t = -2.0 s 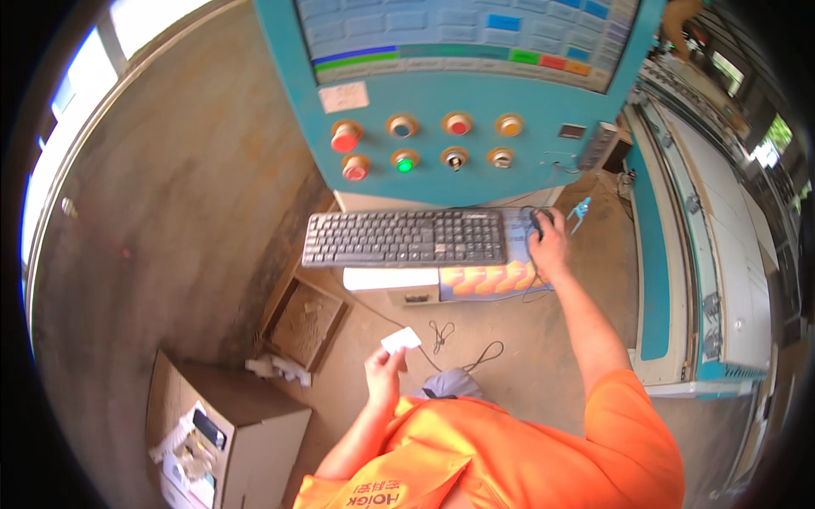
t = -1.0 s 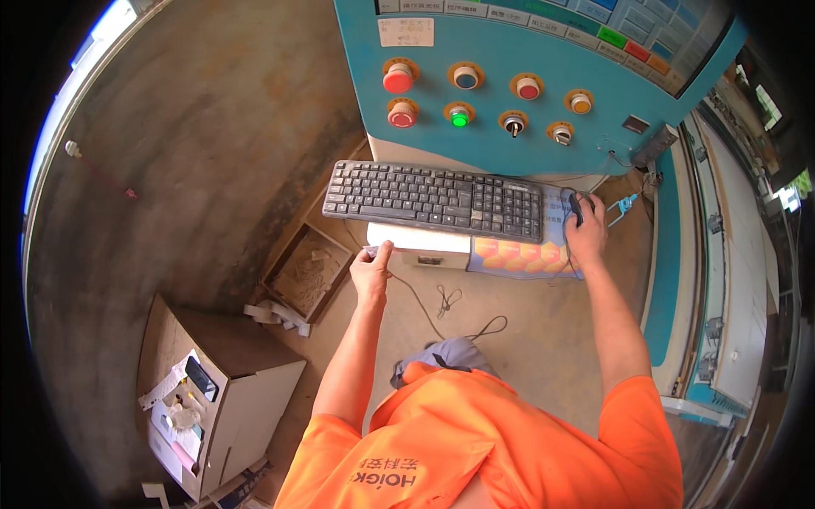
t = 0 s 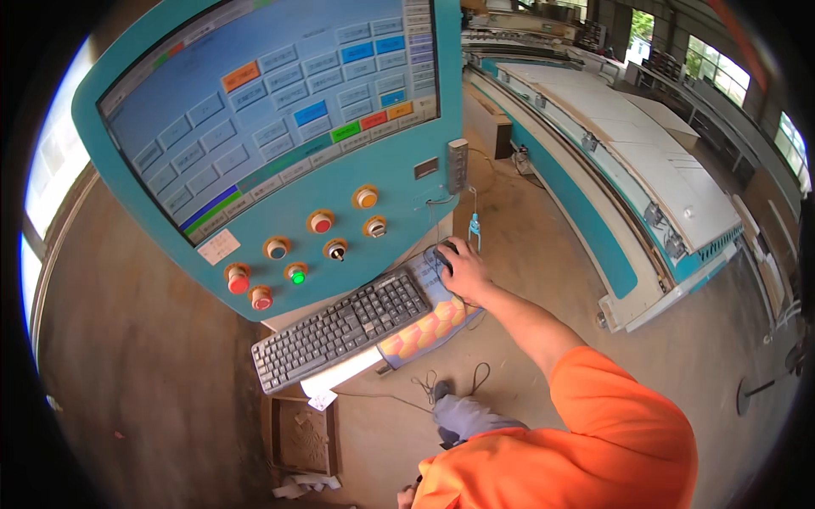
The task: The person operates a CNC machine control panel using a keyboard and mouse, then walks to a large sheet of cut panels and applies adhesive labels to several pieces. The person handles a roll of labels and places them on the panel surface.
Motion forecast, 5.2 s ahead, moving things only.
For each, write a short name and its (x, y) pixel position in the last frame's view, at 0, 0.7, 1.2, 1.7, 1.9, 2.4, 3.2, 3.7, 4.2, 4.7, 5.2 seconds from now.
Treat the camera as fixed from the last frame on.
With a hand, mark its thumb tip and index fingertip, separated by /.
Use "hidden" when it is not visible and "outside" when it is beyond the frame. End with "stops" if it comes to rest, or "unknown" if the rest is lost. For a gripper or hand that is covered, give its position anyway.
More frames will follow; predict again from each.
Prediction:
left hand: (417, 472)/(411, 471) (413, 462)/(414, 467) (414, 457)/(412, 457) (439, 454)/(432, 450) (458, 435)/(449, 428) (534, 376)/(521, 373) (487, 278)/(480, 285) (286, 283)/(313, 284) (343, 274)/(337, 285) (541, 404)/(521, 401) (466, 498)/(466, 499)
right hand: (447, 268)/(441, 247) (442, 271)/(436, 248) (497, 339)/(496, 314) (581, 447)/(582, 446) (583, 424)/(583, 421) (604, 446)/(604, 446) (645, 371)/(644, 371) (601, 343)/(598, 341) (586, 313)/(582, 310) (533, 299)/(522, 293) (441, 271)/(434, 250)

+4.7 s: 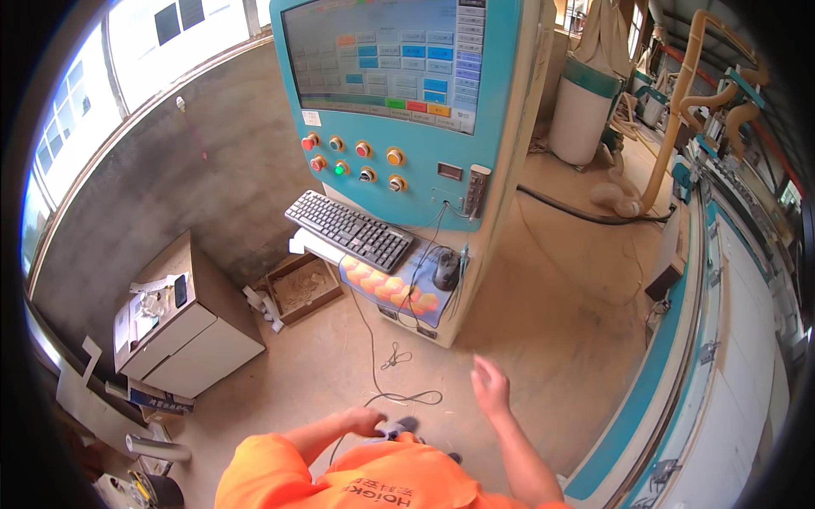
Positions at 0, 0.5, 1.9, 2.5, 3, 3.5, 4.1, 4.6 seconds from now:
left hand: (385, 435)/(387, 418) (293, 412)/(294, 414) (307, 386)/(308, 387) (304, 392)/(305, 393) (303, 394)/(305, 395) (313, 393)/(317, 393) (487, 427)/(481, 427) (651, 501)/(658, 489)
right hand: (475, 375)/(477, 362) (448, 275)/(459, 257) (450, 274)/(462, 258) (452, 274)/(463, 258) (450, 274)/(462, 258) (437, 302)/(455, 283) outside outside

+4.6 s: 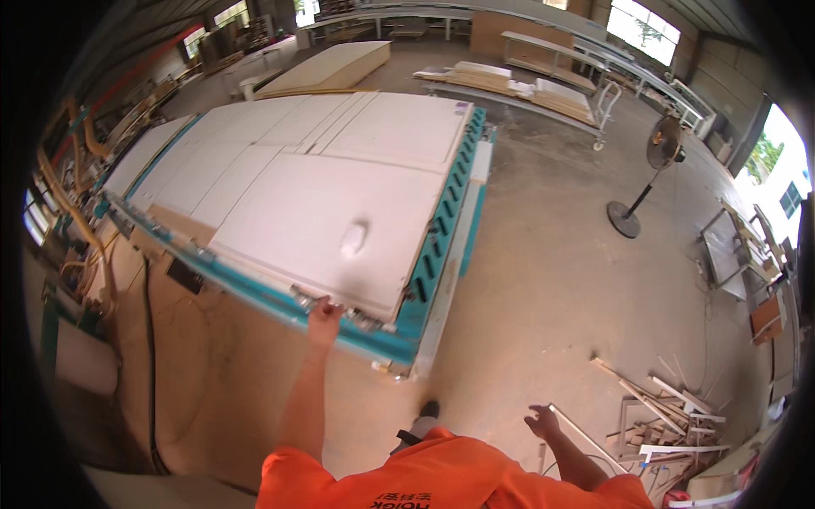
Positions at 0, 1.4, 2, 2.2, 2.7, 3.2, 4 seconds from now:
roll of white labels: (354, 238) (550, 71) (490, 56) (467, 52) (406, 39) (348, 50) (287, 63)
left hand: (339, 309)/(327, 300) (556, 118)/(547, 116) (495, 80)/(477, 77) (472, 70)/(455, 65) (409, 60)/(400, 55) (360, 68)/(350, 69) (320, 88)/(314, 98)
right hand: (524, 419)/(529, 408) (557, 119)/(556, 112) (499, 76)/(491, 72) (481, 64)/(473, 59) (416, 57)/(413, 56) (356, 67)/(354, 72) (314, 106)/(312, 110)

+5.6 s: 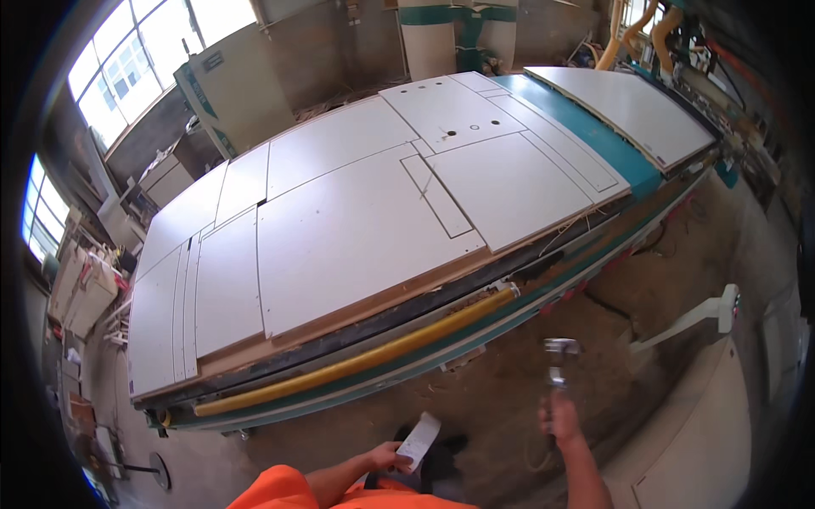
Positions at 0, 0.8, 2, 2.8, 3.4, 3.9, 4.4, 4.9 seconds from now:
roll of white labels: (415, 445) (343, 458) (525, 278) (546, 178) (552, 150) (504, 144) (505, 136) (497, 139)
metal air blow gun: (558, 372) (356, 399) (633, 266) (534, 185) stops
white adhesive label: hidden hidden hidden hidden hidden (503, 79) (482, 89) (483, 87)
left hand: (409, 462)/(411, 457) (346, 481)/(349, 476) (530, 291)/(525, 277) (562, 186)/(548, 180) (558, 154)/(557, 155) (510, 145)/(507, 145) (512, 138)/(508, 134) (501, 137)/(498, 140)
right hand: (549, 399)/(535, 413) (357, 412)/(367, 432) (637, 270)/(631, 288) (568, 179)/(560, 162) (559, 147)/(556, 144) (505, 92)/(506, 92) (481, 95)/(478, 92) (487, 101)/(485, 96)

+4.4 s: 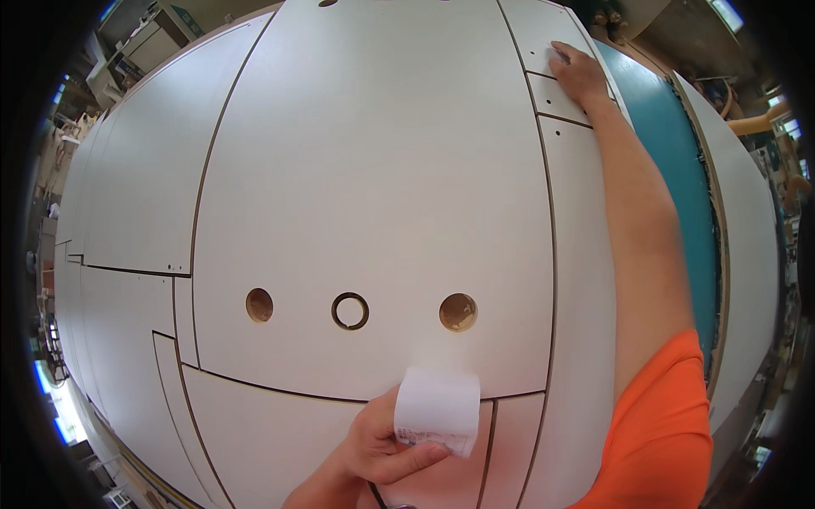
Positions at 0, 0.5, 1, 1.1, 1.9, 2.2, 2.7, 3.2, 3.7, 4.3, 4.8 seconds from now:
roll of white labels: (437, 411) (414, 380) (411, 375) (407, 376) (429, 374) (426, 375) (418, 373) (407, 360) (408, 363) (408, 365) (395, 362)
white adhesive label: hidden hidden (388, 403) (384, 405) (596, 110) (593, 108) (587, 111) (600, 115) stops
white adhesive label: hidden hidden hidden hidden hidden hidden hidden (401, 388) (400, 381) (597, 307) (601, 314)
left hand: (442, 448)/(455, 413) (423, 403)/(427, 367) (430, 395)/(427, 350) (426, 405)/(421, 349) (441, 412)/(431, 348) (441, 416)/(432, 352) (433, 410)/(422, 348) (416, 387)/(413, 337) (431, 400)/(414, 339) (418, 392)/(410, 339) (391, 371)/(403, 339)
right hand: (554, 57)/(553, 44) (560, 85)/(563, 66) (450, 422)/(432, 395) (446, 413)/(431, 396) (614, 104)/(616, 106) (599, 114)/(600, 114) (579, 127)/(586, 111) (491, 334)/(491, 307) (448, 391)/(446, 385) (591, 326)/(604, 301) (560, 397)/(578, 364)

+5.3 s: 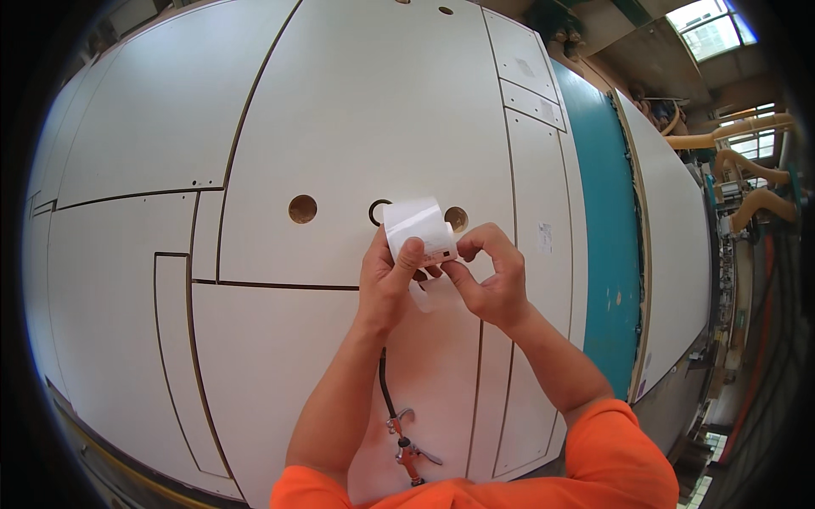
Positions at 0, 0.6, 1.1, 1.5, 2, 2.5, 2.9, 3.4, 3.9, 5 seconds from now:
roll of white labels: (419, 233) (418, 223) (432, 235) (480, 338) outside outside outside outside outside outside
white adhesive label: hidden (420, 237) (434, 250) (509, 387) outside (534, 456) (274, 485) (346, 442) stops
left hand: (415, 235)/(421, 229) (428, 252)/(413, 213) (440, 261)/(421, 213) (479, 372)/(458, 308) outside outside outside outside outside outside
right hand: (449, 261)/(458, 250) (464, 255)/(473, 230) (455, 269)/(457, 247) (504, 369)/(519, 359) outside (534, 423)/(531, 416) (285, 437)/(287, 433) (334, 418)/(330, 399) (371, 488)/(362, 467) outside

